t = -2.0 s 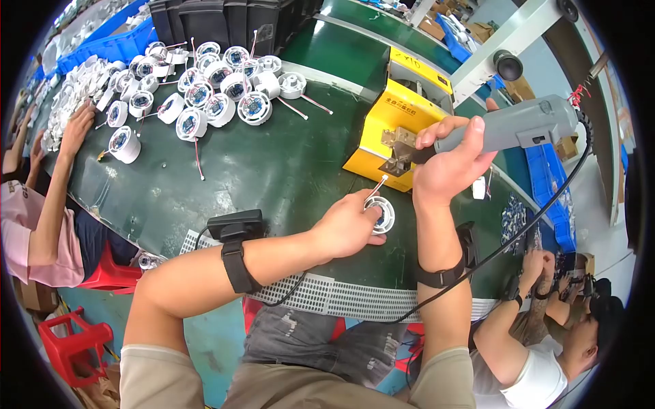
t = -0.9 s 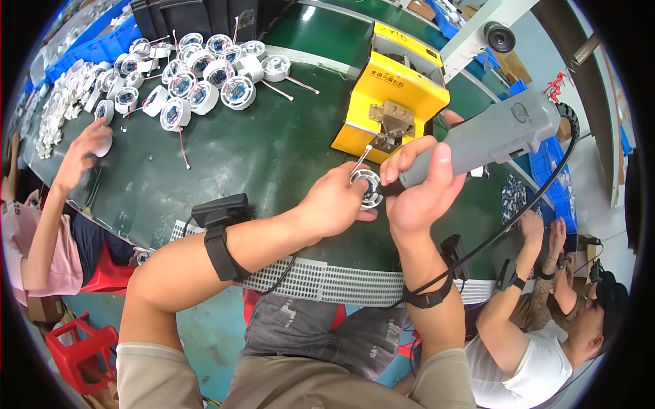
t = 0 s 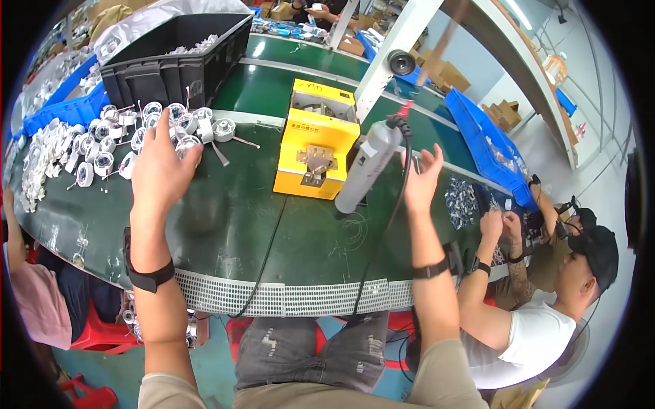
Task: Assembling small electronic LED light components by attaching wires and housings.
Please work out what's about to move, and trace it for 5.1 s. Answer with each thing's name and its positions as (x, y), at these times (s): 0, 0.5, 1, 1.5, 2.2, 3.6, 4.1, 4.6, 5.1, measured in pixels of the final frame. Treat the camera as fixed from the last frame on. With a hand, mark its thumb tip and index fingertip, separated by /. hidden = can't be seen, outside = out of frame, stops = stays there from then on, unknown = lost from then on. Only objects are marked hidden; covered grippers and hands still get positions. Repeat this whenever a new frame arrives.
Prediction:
gray electric screwdriver: (368, 166) (368, 166) (368, 166) (368, 166) (368, 166) (348, 136) (404, 116) (401, 116) (398, 159)
white round wired LED housing: (187, 148) (207, 170) stops
white round LED housing: (409, 161) (327, 219) (312, 213) (312, 219) (311, 213) (308, 228) (313, 226) (309, 224) (307, 223)
small circuit board with wire: hidden (341, 223) (346, 226) (334, 244) (347, 211) (309, 229) (314, 227) (311, 224) (309, 223)
left hand: (188, 142)/(171, 120) (323, 216)/(328, 201) (318, 230)/(320, 199) (301, 193)/(325, 201) (300, 204)/(312, 186) (310, 223)/(315, 217) (313, 222)/(316, 217) (310, 219)/(314, 215) (306, 215)/(313, 214)
right hand: (404, 153)/(435, 148) (314, 237)/(328, 195) (343, 205)/(337, 206) (327, 221)/(333, 224) (346, 212)/(351, 205) (306, 166)/(326, 131) (356, 116)/(367, 100) (354, 118)/(363, 106) (352, 170)/(357, 146)

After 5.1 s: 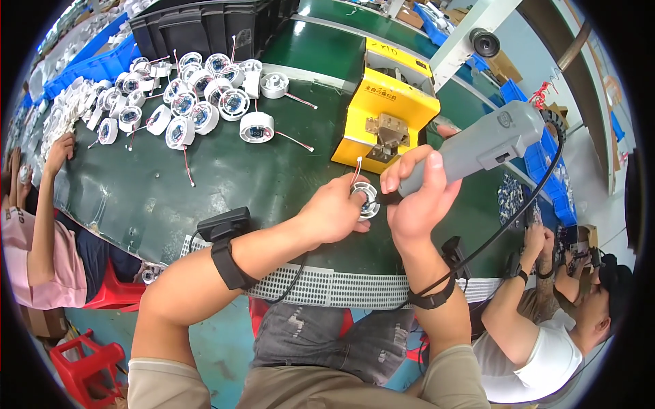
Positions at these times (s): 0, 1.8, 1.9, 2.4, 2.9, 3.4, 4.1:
gray electric screwdriver: (473, 147) (422, 98) stops
white round LED housing: (363, 200) hidden hidden (269, 105) stops
white round LED housing: hidden (456, 161) (456, 159) (437, 143) (381, 197) (368, 195) (349, 174)
small circuit board with wire: hidden (444, 146) (448, 143) (457, 109) (428, 139) (390, 176) (389, 199)
left hand: (363, 192)/(368, 190) (307, 110)/(302, 95) (320, 122)/(315, 110) (387, 213)/(415, 165) (396, 213)/(407, 165) (393, 224)/(388, 151) (326, 128)/(366, 145)
right hand: (435, 151)/(438, 125) (453, 149)/(472, 147) (449, 154)/(468, 152) (440, 145)/(433, 126) (416, 153)/(397, 164) (397, 177)/(381, 174) (371, 198)/(381, 199)

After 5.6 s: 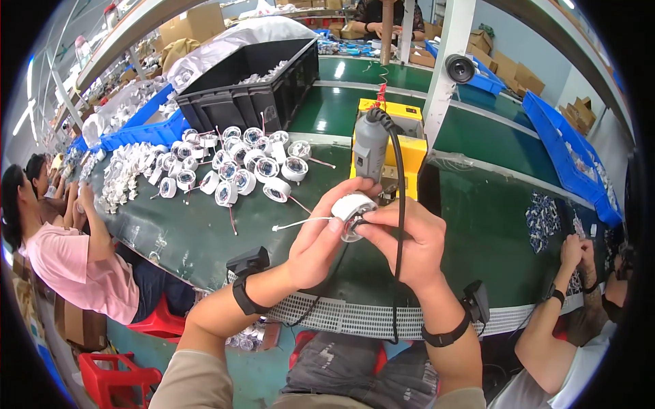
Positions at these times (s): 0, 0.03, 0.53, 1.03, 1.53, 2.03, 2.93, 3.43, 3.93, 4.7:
gray electric screwdriver: (369, 147) (369, 147) (369, 147) (384, 152) (429, 129) (431, 132) (409, 180) (452, 164) (498, 130) (431, 133)
white round LED housing: (353, 216) (353, 217) (365, 217) (379, 248) (383, 247) (380, 241) (377, 238) (378, 238) (380, 240) hidden
small circuit board with wire: (357, 221) (357, 222) (365, 219) (381, 248) (385, 247) (382, 241) (379, 238) (381, 238) (382, 241) hidden
left hand: (340, 221)/(360, 179) (340, 222)/(359, 178) (370, 232)/(368, 190) (382, 244)/(388, 232) (384, 244)/(392, 234) (380, 239)/(387, 229) stops
right hand: (363, 230)/(372, 212) (363, 230)/(373, 212) (374, 215)/(380, 202) (374, 179)/(399, 138) (425, 133)/(435, 111) (424, 139)/(428, 123) (406, 188)/(410, 165) (456, 155)/(464, 122) (491, 122)/(503, 99) (431, 133)/(426, 118)

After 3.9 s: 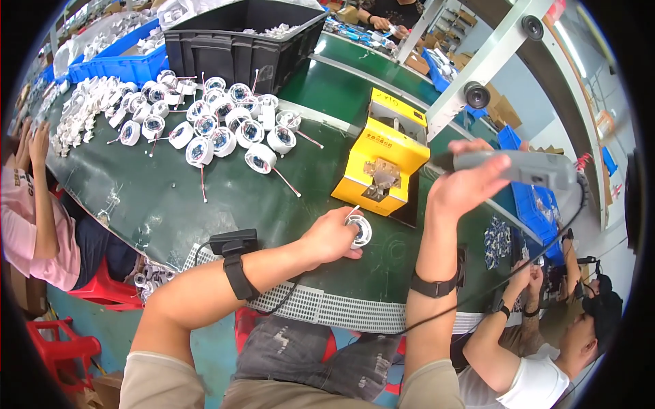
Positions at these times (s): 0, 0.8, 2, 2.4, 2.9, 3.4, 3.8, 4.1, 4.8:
gray electric screwdriver: (514, 168) (460, 150) (444, 180) (436, 176) (435, 180) (418, 165) stops
white round LED housing: (357, 231) hidden (355, 228) (355, 226) (355, 224) (249, 109) (268, 131) stops
white round LED housing: hidden hidden (460, 222) (460, 222) (460, 222) (446, 207) (439, 198) (395, 227) (391, 248)
small circuit board with wire: hidden hidden (461, 240) (461, 240) (461, 240) hidden hidden hidden (428, 254)
right hand: (504, 157)/(513, 139) (448, 147)/(440, 129) (432, 183)/(418, 162) (429, 180)/(413, 160) (424, 192)/(404, 167) (460, 193)/(481, 198) (454, 196)/(448, 184) (398, 247)/(411, 205) (419, 224)/(421, 229)

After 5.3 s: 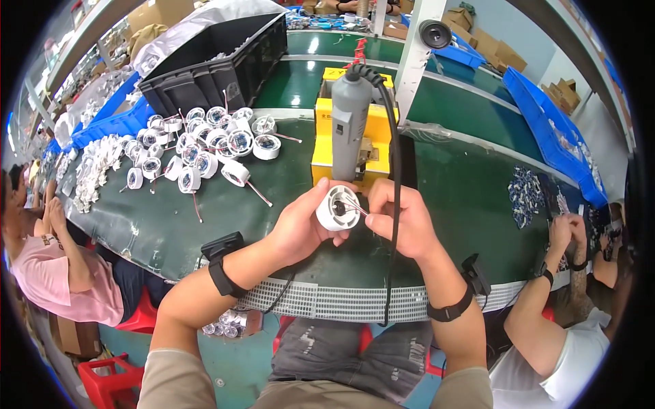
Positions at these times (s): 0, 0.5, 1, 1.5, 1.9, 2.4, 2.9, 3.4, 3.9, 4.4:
gray electric screwdriver: (348, 125) (348, 125) (348, 125) (348, 125) (348, 125) (348, 125) (338, 125) (398, 86) (388, 91) (385, 138)
white round LED housing: (339, 209) (347, 208) (347, 209) (345, 203) (348, 209) (354, 208) (355, 221) (356, 218) (352, 211) (353, 209)
small circuit board with wire: (368, 217) (362, 209) (378, 206) (394, 203) (357, 208) (351, 211) (351, 221) (352, 218) (349, 211) (351, 209)
left hand: (322, 179)/(355, 190) (335, 189)/(355, 179) (340, 205)/(353, 183) (331, 203)/(343, 180) (339, 215)/(353, 176) (344, 215)/(354, 169) (355, 215)/(364, 200) (352, 214)/(358, 207) (349, 207)/(354, 201) (349, 205)/(354, 200)
right hand: (367, 221)/(379, 220) (360, 211)/(368, 209) (364, 225)/(366, 214) (378, 210)/(382, 196) (360, 210)/(360, 195) (354, 210)/(364, 185) (341, 162)/(359, 121) (396, 99)/(407, 76) (387, 107)/(395, 87) (391, 151)/(396, 124)

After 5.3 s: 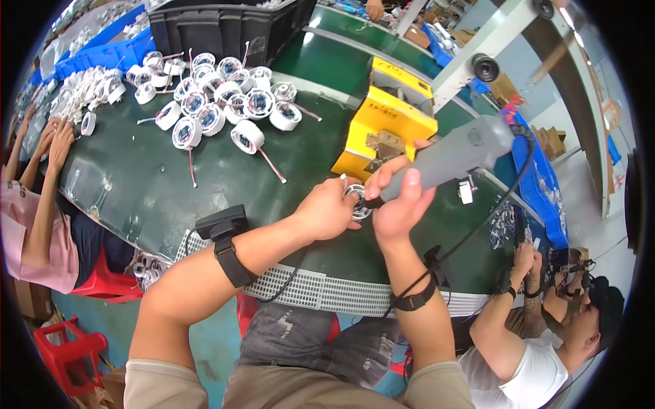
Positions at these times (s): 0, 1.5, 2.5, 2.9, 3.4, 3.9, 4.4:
gray electric screwdriver: (446, 158) (419, 135) stops
white round LED housing: (356, 201) (265, 142) stops
white round LED housing: (466, 191) (360, 218) (340, 211) (351, 215) (361, 206) (366, 211) (365, 218)
small circuit board with wire: (356, 201) (265, 142) stops
small circuit board with wire: hidden (394, 211) (377, 238) (387, 230) (399, 221) (381, 221) (373, 222)
left hand: (357, 194)/(362, 194) (372, 226)/(378, 202) (356, 184)/(372, 206) (365, 191)/(376, 196) (370, 197)/(381, 177) (376, 214)/(390, 187) (384, 220)/(389, 196)
right hand: (416, 168)/(417, 140) (395, 221)/(392, 204) (382, 226)/(381, 236) (374, 221)/(374, 233) (397, 221)/(397, 215) (382, 227)/(389, 211) (384, 217)/(389, 204)

